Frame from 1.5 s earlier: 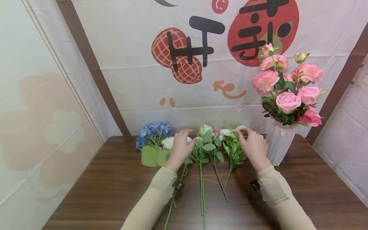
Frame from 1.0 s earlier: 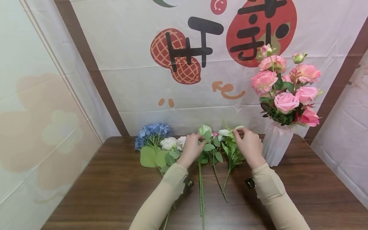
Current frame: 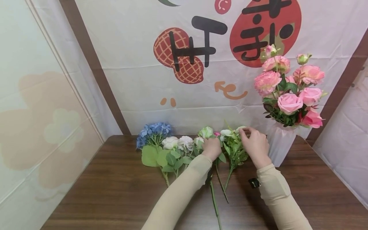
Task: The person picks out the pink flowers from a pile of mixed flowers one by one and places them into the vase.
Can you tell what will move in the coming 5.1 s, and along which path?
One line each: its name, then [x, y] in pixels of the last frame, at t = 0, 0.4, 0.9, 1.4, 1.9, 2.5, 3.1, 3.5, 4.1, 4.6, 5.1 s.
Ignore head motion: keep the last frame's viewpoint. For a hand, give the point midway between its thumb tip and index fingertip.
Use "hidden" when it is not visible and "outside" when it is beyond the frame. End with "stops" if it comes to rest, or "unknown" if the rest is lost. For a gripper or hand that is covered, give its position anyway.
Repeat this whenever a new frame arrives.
magenta rose with leafy stem: [219, 157] [219, 158] [220, 158] [221, 158] [219, 154] [216, 147] [208, 143] [207, 139] [211, 132] [216, 128] [217, 129]
left hand: [210, 148] [211, 148] [212, 151] [211, 151] [208, 149] [208, 144] [195, 136] [192, 134] [198, 130] [203, 130] [204, 130]
right hand: [233, 129] [235, 128] [237, 127] [236, 127] [237, 127] [237, 128] [237, 127] [231, 124] [223, 121] [221, 124] [217, 128]

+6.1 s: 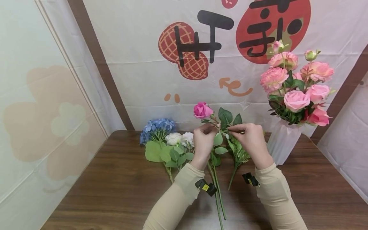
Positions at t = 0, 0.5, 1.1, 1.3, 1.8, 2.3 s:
magenta rose with leafy stem: [224, 128] [230, 119] [241, 111] [244, 108] [251, 102] [258, 95]
left hand: [212, 127] [201, 127] [182, 131] [176, 133] [165, 136] [158, 138]
right hand: [222, 130] [225, 123] [239, 114] [242, 112] [251, 106] [259, 101]

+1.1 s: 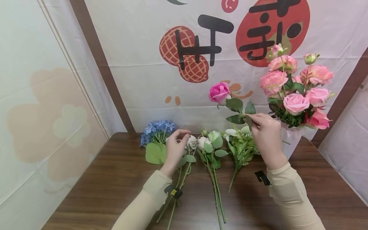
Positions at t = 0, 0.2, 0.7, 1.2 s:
magenta rose with leafy stem: [240, 113] [243, 110] [251, 105] [258, 97]
left hand: [182, 133] [176, 135] [165, 138] [158, 139]
right hand: [239, 116] [241, 114] [251, 108] [258, 103]

